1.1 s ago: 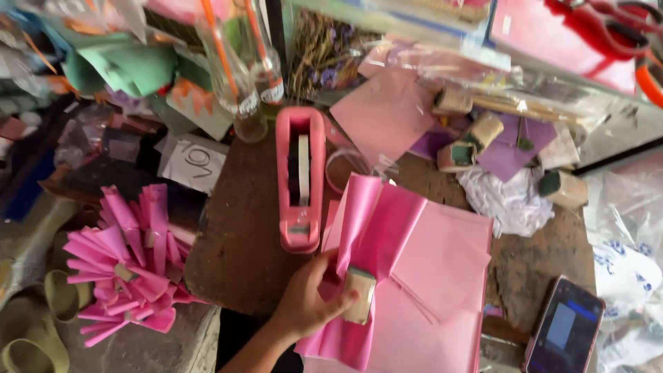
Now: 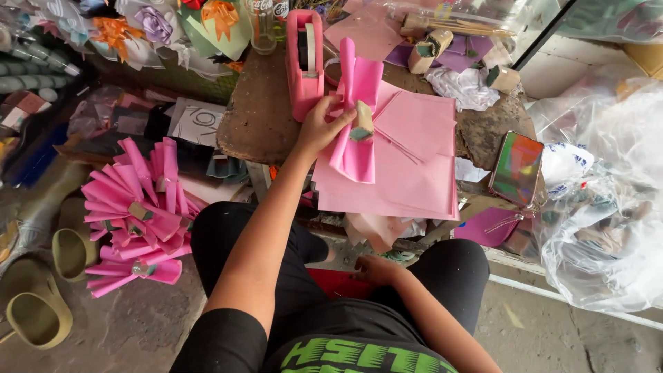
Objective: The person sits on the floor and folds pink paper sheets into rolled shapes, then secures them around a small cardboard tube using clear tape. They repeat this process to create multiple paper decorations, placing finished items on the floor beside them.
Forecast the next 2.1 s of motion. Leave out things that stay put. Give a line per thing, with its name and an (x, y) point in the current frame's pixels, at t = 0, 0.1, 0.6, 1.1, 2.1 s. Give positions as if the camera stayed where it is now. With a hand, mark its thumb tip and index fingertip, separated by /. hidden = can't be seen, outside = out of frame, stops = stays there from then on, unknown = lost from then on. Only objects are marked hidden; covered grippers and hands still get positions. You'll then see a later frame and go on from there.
left hand: (360, 109)/(346, 97) (361, 112)/(346, 97) (355, 106)/(350, 102) (364, 102)/(357, 98) (414, 163)/(418, 149)
right hand: (350, 275)/(356, 267) (352, 277)/(357, 269) (362, 299)/(356, 297) (427, 156)/(439, 138) (424, 159)/(426, 154)

